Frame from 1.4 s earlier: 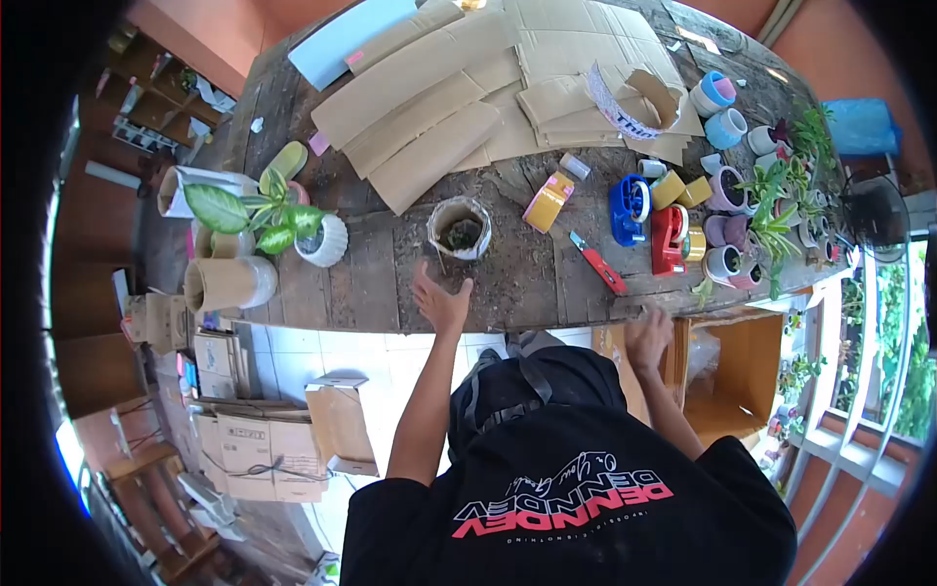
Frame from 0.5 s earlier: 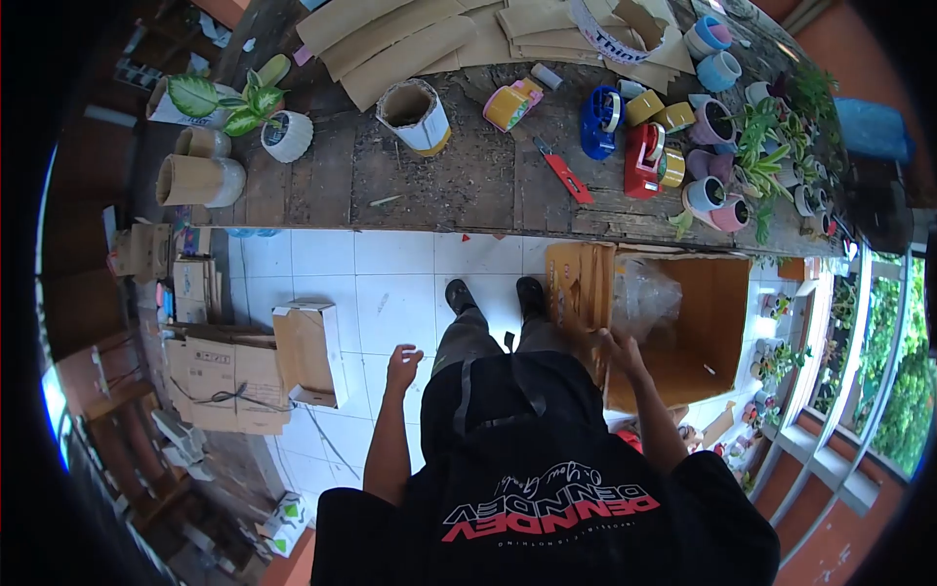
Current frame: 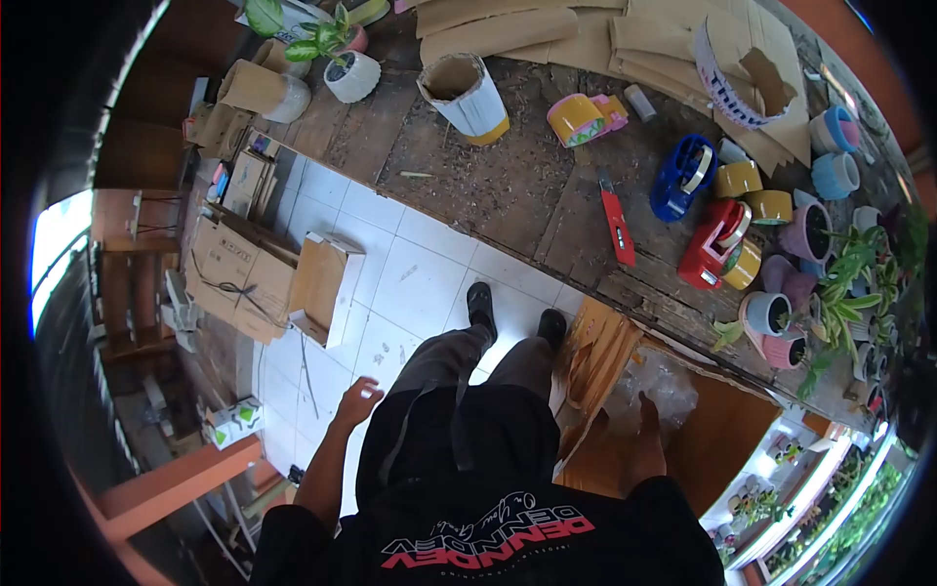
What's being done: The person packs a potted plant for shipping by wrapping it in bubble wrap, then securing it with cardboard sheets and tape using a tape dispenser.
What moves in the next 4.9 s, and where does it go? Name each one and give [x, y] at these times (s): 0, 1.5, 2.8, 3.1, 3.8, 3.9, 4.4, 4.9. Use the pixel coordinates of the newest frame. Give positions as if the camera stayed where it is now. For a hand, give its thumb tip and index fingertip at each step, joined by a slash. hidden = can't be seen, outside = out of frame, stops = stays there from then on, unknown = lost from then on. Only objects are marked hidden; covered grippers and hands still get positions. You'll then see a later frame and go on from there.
wide bubble wrap strip: hidden [503, 359] [337, 213] [373, 149] [453, 166] [457, 158] [491, 125] [536, 118]
narrow bubble wrap strip: hidden [566, 329] [682, 143] [673, 83] stops
left hand: [381, 395]/[374, 385] [439, 321]/[439, 319] [339, 272]/[352, 245] [397, 241]/[411, 210] [292, 195]/[301, 195] [257, 219]/[265, 216] [408, 173]/[370, 146] [484, 111]/[468, 91]
right hand: [629, 395]/[632, 401] [517, 377]/[517, 355] [692, 66]/[748, 79] [453, 193]/[465, 177] [651, 98]/[641, 105] [693, 81]/[677, 83] [598, 78]/[590, 52] [578, 127]/[575, 97]

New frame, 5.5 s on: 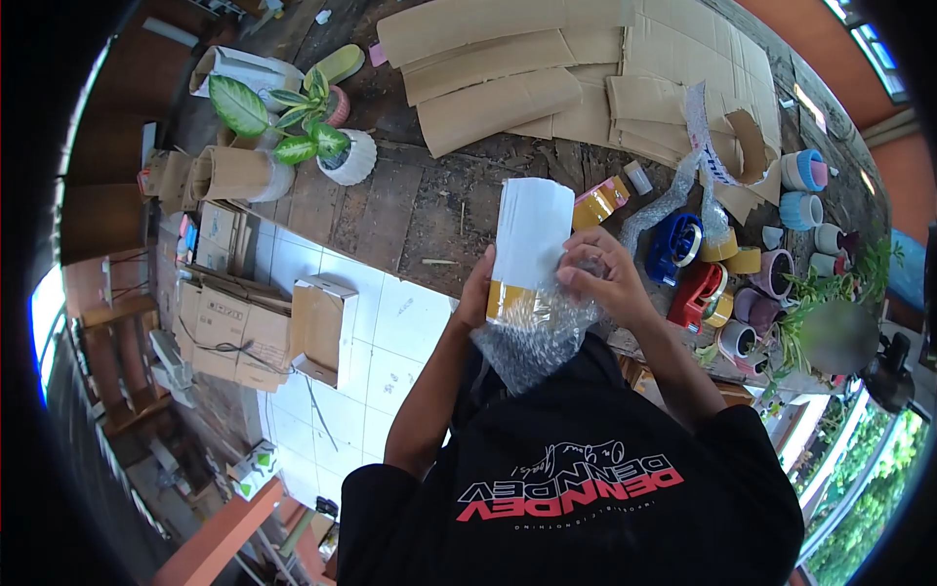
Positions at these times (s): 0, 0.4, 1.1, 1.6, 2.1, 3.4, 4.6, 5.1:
pot in white cardboard sleeve: [530, 246] [549, 255] [561, 254] [559, 247] [490, 248] [524, 268] [531, 283] [505, 268]
wide bubble wrap strip: [539, 330] [541, 301] [540, 311] [538, 307] [513, 311] [503, 319] [486, 318] [484, 318]
left hand: [486, 244]/[530, 247] [493, 254]/[547, 260] [492, 259]/[530, 250] [546, 328]/[496, 253] [399, 283]/[458, 256] [510, 357]/[456, 272] [426, 292]/[507, 282] [422, 306]/[476, 269]
right hand: [564, 276]/[569, 254] [586, 277]/[603, 272] [582, 321]/[570, 239] [565, 299]/[581, 250] [574, 314]/[582, 286] [538, 326]/[534, 271] [529, 347]/[530, 255] [529, 345]/[530, 254]

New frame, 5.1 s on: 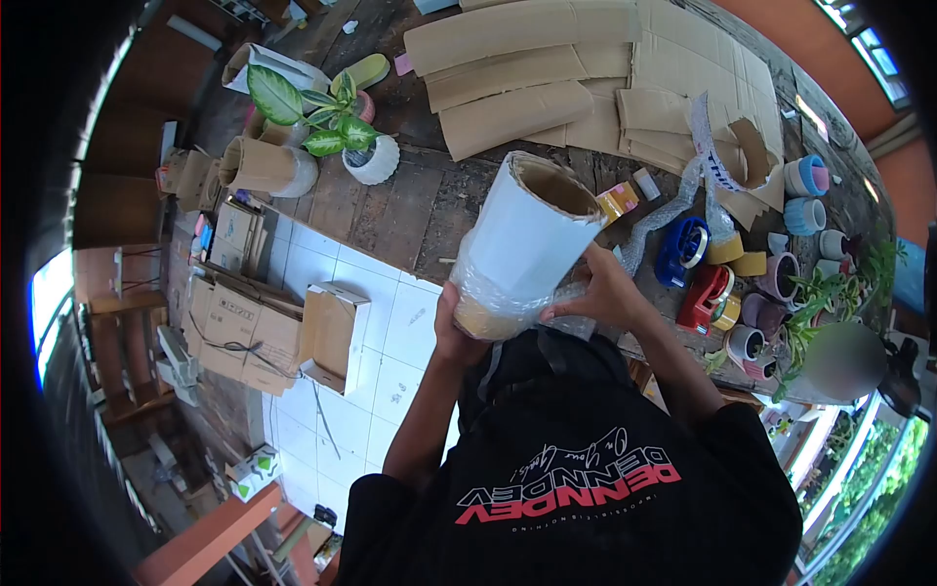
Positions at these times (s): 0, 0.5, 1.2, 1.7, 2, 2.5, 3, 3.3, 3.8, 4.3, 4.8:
pot in white cardboard sleeve: [523, 246] [518, 235] [527, 237] [566, 220] [531, 205] [565, 222] [543, 233] [545, 216] [557, 244] [540, 225] [566, 234]
wide bubble wrap strip: [501, 297] [504, 290] [521, 295] [543, 261] [526, 265] [531, 259] [523, 284] [527, 264] [530, 288] [528, 268] [561, 276]
left hand: [442, 281]/[494, 254] [442, 281]/[486, 248] [459, 260]/[533, 252] [544, 297]/[498, 236] [459, 261]/[493, 235] [501, 281]/[486, 226] [462, 248]/[535, 244] [492, 285]/[498, 233] [478, 248]/[551, 242] [475, 253]/[526, 235] [557, 272]/[541, 238]
right hand: [544, 322]/[546, 240] [525, 320]/[548, 247] [575, 301]/[575, 271] [568, 276]/[578, 225] [584, 312]/[595, 263] [548, 292]/[566, 225] [560, 303]/[573, 224] [556, 287]/[569, 227] [572, 305]/[575, 241] [552, 301]/[582, 236] [571, 303]/[597, 245]

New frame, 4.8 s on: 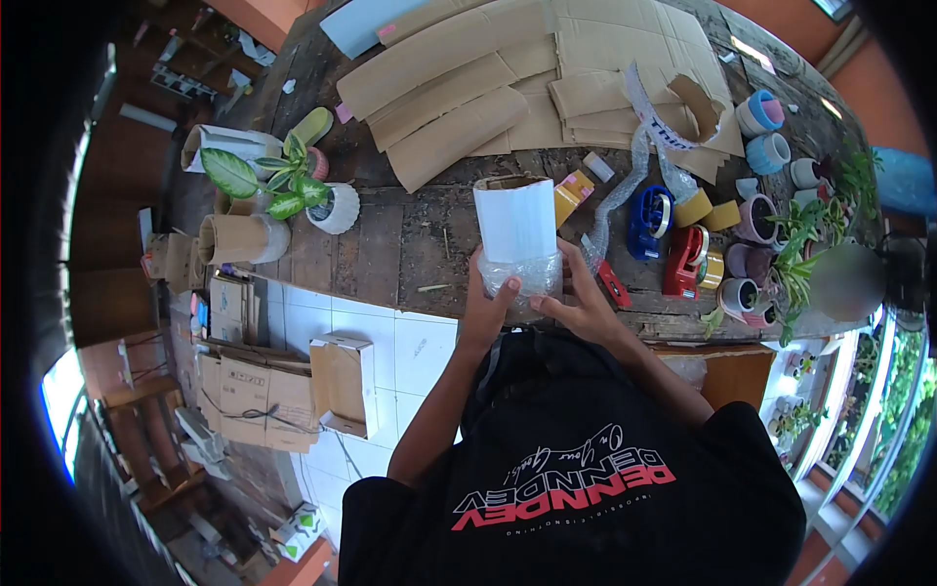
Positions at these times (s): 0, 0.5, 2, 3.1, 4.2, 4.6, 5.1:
pot in white cardboard sleeve: [517, 237] [550, 244] [547, 209] [520, 281] [279, 238] stops
wide bubble wrap strip: [521, 278] [560, 281] [566, 240] [518, 323] hidden hidden hidden
left hand: [516, 275]/[498, 246] [558, 280]/[548, 255] [553, 229]/[549, 218] [526, 338]/[499, 277] [301, 238]/[267, 242] [305, 237]/[272, 241] [314, 304]/[287, 307]
right hand: [534, 302]/[550, 239] [576, 304]/[594, 246] [654, 272]/[652, 275] [531, 347]/[531, 260] [379, 309]/[379, 284] [367, 302]/[377, 284] [347, 160]/[350, 149]

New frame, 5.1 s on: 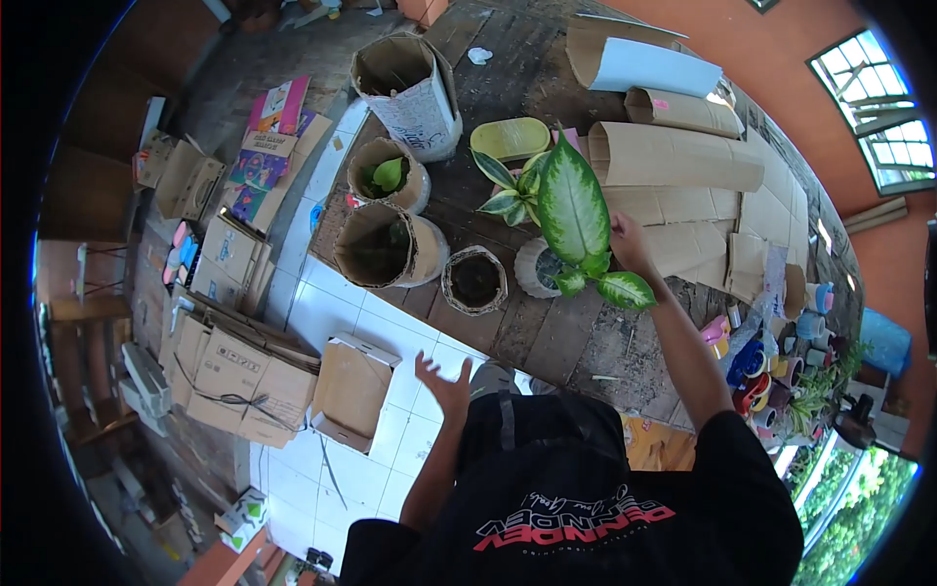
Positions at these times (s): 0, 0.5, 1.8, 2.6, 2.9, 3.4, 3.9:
snake plant in pink pot: [515, 192] [516, 188] [693, 409] [710, 405] [704, 397] [723, 368] [744, 372]
folded cardboard sheet with flap: [681, 249] [681, 249] [681, 249] [681, 249] [681, 249] [681, 249] [701, 258]
left hand: [469, 361]/[421, 352] [444, 430]/[433, 428] [678, 403]/[680, 384] [700, 439]/[693, 407] [719, 427]/[703, 389] [662, 298]/[627, 275] [694, 283]/[684, 278]
right hand: [597, 231]/[597, 217] [528, 218]/[529, 188] [686, 443]/[709, 388] [711, 437]/[720, 391] [707, 408]/[708, 372] [728, 391]/[723, 353] [745, 392]/[743, 366]

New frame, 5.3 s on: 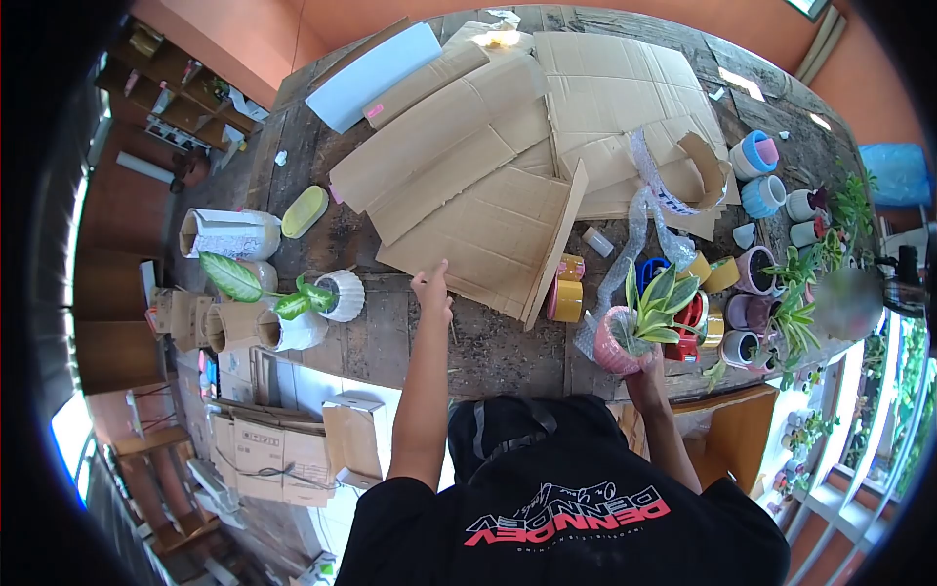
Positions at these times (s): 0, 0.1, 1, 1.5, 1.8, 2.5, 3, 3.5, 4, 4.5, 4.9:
folded cardboard sheet with flap: [490, 239] [491, 237] [463, 300] [479, 258] [513, 257] [619, 101] stops
flat brown cardboard sheet: hidden hidden [512, 186] [512, 186] [512, 186] [512, 186] [526, 184] [516, 204] [514, 207] [510, 216] [510, 216]
left hand: [440, 260]/[425, 272] [437, 261]/[430, 273] [444, 395]/[453, 392] [497, 332]/[502, 319] [511, 329]/[515, 318] [518, 227]/[481, 215] [470, 228]/[468, 227] [460, 238]/[460, 233] [477, 242]/[474, 234] [502, 250]/[508, 267] [603, 152]/[597, 165]
right hand: [652, 358]/[637, 318] [656, 358]/[639, 318] [648, 343]/[640, 316] [653, 348]/[633, 315] [652, 348]/[640, 319] [661, 354]/[645, 323] [662, 338]/[643, 308] [654, 343]/[635, 312] stops

